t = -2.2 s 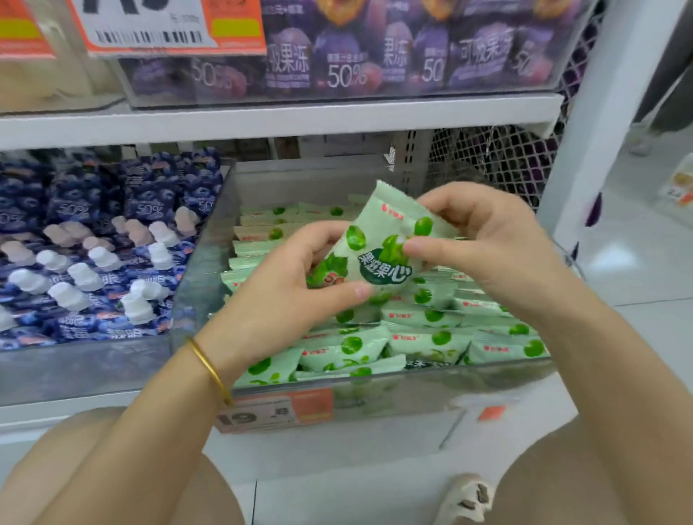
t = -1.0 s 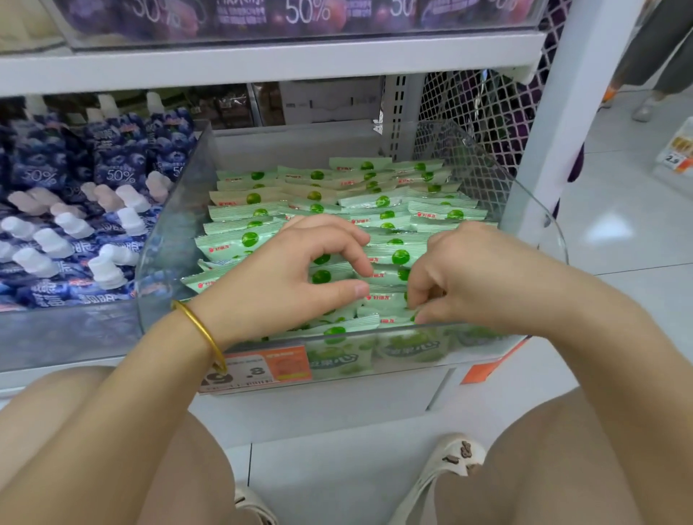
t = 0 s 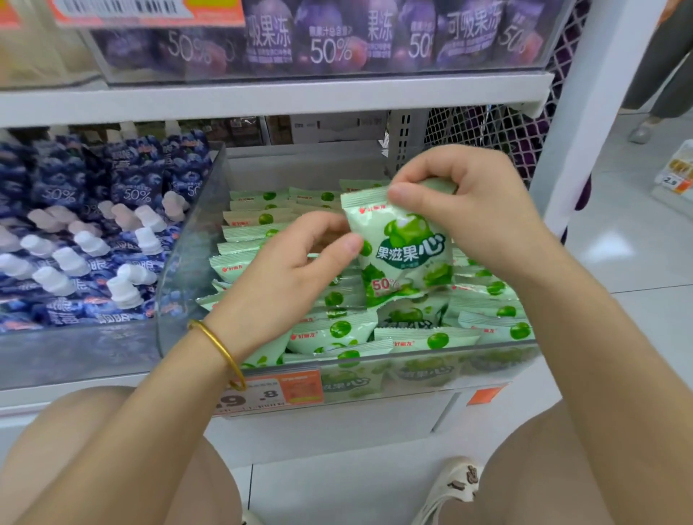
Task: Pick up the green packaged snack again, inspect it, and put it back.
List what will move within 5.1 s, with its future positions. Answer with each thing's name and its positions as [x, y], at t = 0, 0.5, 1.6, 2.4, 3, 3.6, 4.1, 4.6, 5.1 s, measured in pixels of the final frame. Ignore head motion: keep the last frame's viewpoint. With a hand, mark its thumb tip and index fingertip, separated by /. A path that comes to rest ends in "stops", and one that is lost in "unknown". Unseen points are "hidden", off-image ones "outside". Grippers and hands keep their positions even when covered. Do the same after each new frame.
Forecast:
green candy packet: [401, 244] [341, 215] [308, 196] [330, 207] [327, 194] [396, 214] [436, 271] [416, 300] [411, 317]
left hand: [366, 233]/[368, 231] [320, 235]/[326, 211] [293, 229]/[307, 187] [315, 261]/[316, 195] [289, 220]/[288, 188] [322, 230]/[351, 221] [365, 250]/[381, 241] [390, 272]/[396, 259] [394, 309]/[385, 310]
right hand: [384, 191]/[389, 196] [349, 173]/[354, 195] [354, 175]/[354, 173] [349, 183]/[339, 191] [367, 174]/[339, 180] [400, 224]/[419, 197] [438, 265]/[424, 238] [395, 312]/[384, 275] [406, 316]/[412, 302]

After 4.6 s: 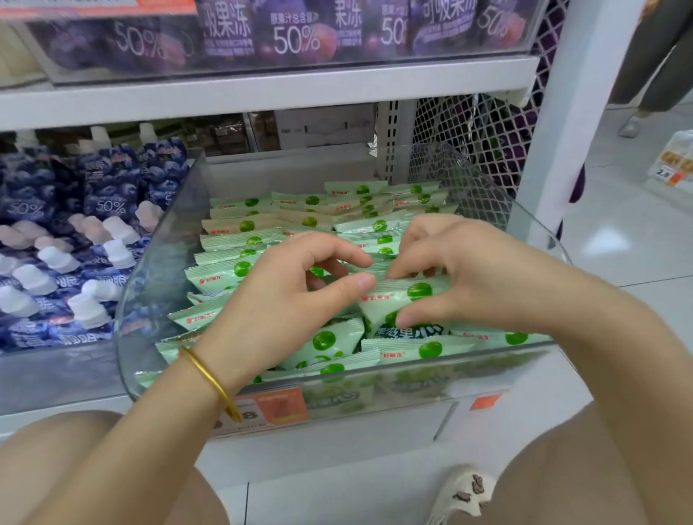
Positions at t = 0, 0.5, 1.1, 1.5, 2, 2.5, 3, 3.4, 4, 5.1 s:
green candy packet: [406, 305] [401, 324] [396, 329] [406, 325] stops
green candy packet: hidden [393, 303] [393, 303] [394, 297] [375, 232] [291, 206] [306, 218] [306, 217] [305, 206] [397, 268]
left hand: [375, 277]/[380, 262] [382, 316]/[372, 318] [385, 321]/[374, 319] [381, 320]/[372, 326] [346, 252]/[334, 248] [291, 229]/[289, 206] [299, 262]/[295, 201] [301, 264]/[298, 198] [336, 260]/[300, 188] [341, 270]/[351, 250]
right hand: [382, 320]/[369, 280] [394, 324]/[401, 308] [392, 325]/[404, 315] [380, 277]/[391, 281] [378, 174]/[384, 184] [335, 168]/[319, 184] [323, 189]/[321, 183] [328, 186]/[325, 179] [321, 172]/[325, 183] [390, 273]/[389, 242]

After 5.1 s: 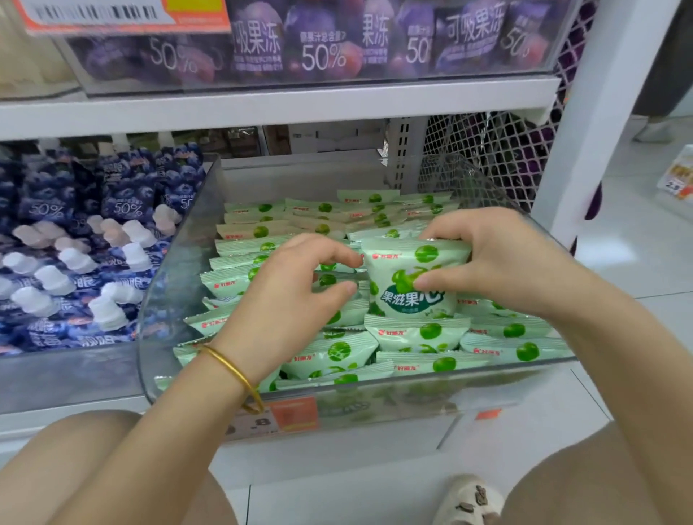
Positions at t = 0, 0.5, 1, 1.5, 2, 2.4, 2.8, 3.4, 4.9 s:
green candy packet: [414, 281] [396, 316] [406, 314] stops
green candy packet: hidden [387, 297] [387, 297] [395, 293] [368, 232] [326, 232] [324, 231] [327, 228] [321, 215]
left hand: [356, 280]/[366, 261] [358, 282]/[366, 268] [352, 281]/[362, 268] [343, 272]/[353, 260] [351, 252]/[350, 228] [304, 257]/[314, 235] [295, 261]/[312, 230] [303, 252]/[306, 209] [305, 272]/[305, 212]
right hand: [404, 285]/[404, 253] [393, 312]/[389, 295] [396, 310]/[403, 308] [381, 282]/[395, 280] [375, 185]/[382, 184] [349, 191]/[345, 198] [343, 186]/[346, 191] [355, 185]/[356, 196] [346, 180]/[342, 188]

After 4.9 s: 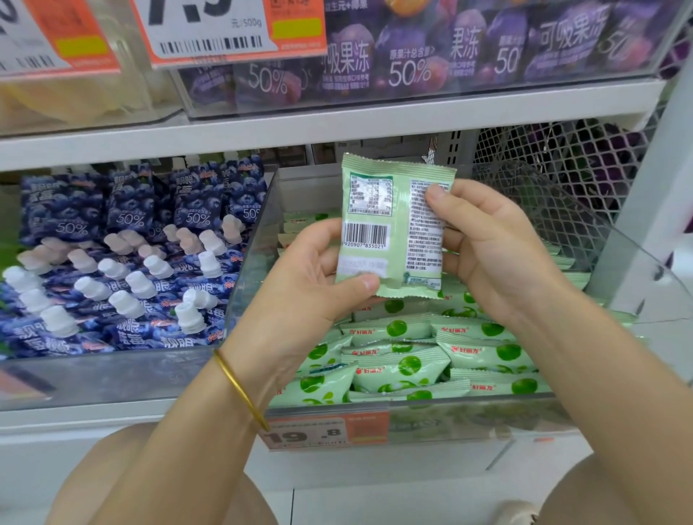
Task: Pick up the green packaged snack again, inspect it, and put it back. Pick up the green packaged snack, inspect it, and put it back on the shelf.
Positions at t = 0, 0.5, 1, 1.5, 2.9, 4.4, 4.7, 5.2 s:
green candy packet: [394, 227] [390, 227] [422, 241] [470, 214] [497, 267] [473, 311] stops
green candy packet: hidden hidden hidden hidden hidden [451, 290] [462, 271] [422, 227]
left hand: [377, 284]/[377, 225] [373, 277]/[371, 218] [357, 249]/[367, 228] [379, 235]/[391, 226] [423, 286]/[433, 256] [417, 284]/[427, 278] [403, 272]/[408, 251] [397, 246]/[405, 233]
right hand: [420, 192]/[417, 200] [418, 194]/[416, 200] [459, 208]/[436, 182] [500, 215]/[516, 200] [510, 240]/[505, 228] [449, 286]/[453, 283] [450, 242]/[457, 246] [451, 185]/[447, 183]

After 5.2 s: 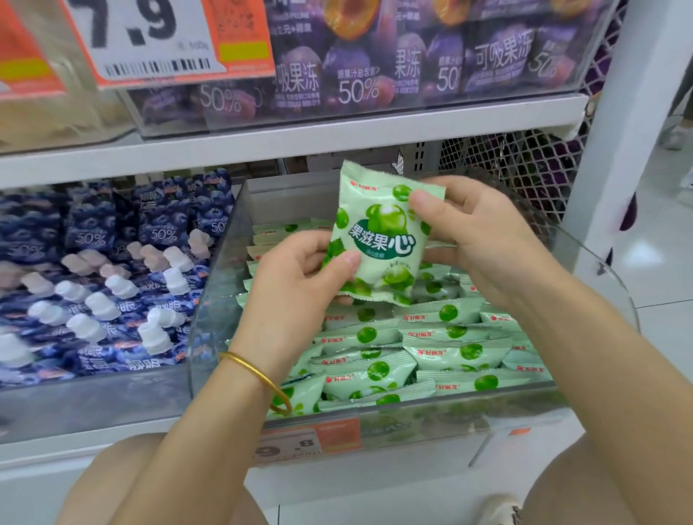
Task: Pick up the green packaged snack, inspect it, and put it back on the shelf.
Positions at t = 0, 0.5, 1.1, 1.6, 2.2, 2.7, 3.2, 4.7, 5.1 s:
green candy packet: [382, 235] [371, 249] [369, 234] [365, 233] [369, 234] [406, 235] [446, 246] [429, 295] [429, 295]
green candy packet: hidden hidden hidden hidden hidden hidden hidden [411, 277] [417, 263]
left hand: [359, 255]/[366, 242] [357, 300]/[359, 245] [364, 291]/[351, 229] [349, 264]/[356, 231] [356, 279]/[359, 230] [352, 249]/[371, 243] [365, 262]/[377, 247] [377, 282]/[394, 273] [377, 269]/[371, 235]
right hand: [407, 194]/[404, 192] [389, 204]/[382, 212] [389, 209]/[387, 211] [391, 213]/[377, 208] [391, 215]/[377, 213] [413, 253]/[405, 199] [453, 239]/[450, 218] [409, 280]/[414, 281] [411, 230]/[415, 237]

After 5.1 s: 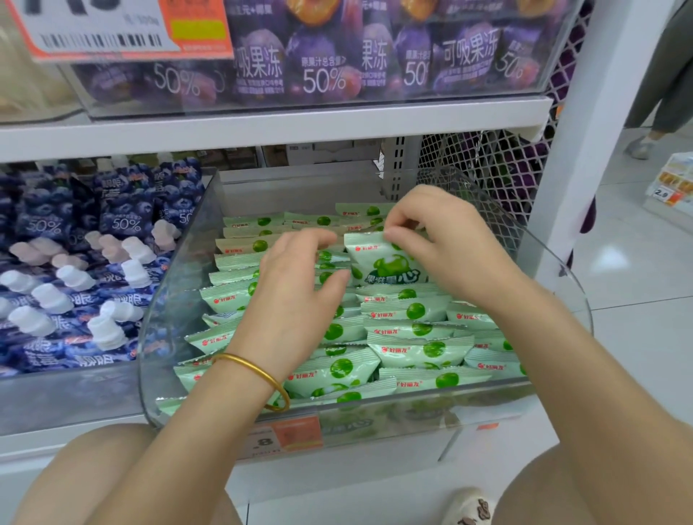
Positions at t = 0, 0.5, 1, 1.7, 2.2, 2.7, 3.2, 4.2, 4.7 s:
green candy packet: [387, 260] [360, 224] [346, 239] [343, 222] [334, 226] [353, 234] [357, 231] [375, 224] [406, 252]
left hand: [346, 265]/[341, 231] [343, 246]/[342, 227] [327, 282]/[335, 246] [338, 259]/[308, 221] [320, 251]/[328, 229] [334, 285]/[342, 235] [333, 279]/[344, 232] [317, 224]/[336, 228] [343, 286]/[353, 276]
right hand: [382, 227]/[385, 234] [382, 180]/[380, 181] [366, 188]/[363, 205] [374, 193]/[370, 208] [374, 183]/[381, 193] [370, 191]/[359, 203] [373, 193]/[362, 203] [383, 235]/[388, 208] [392, 249]/[396, 223]

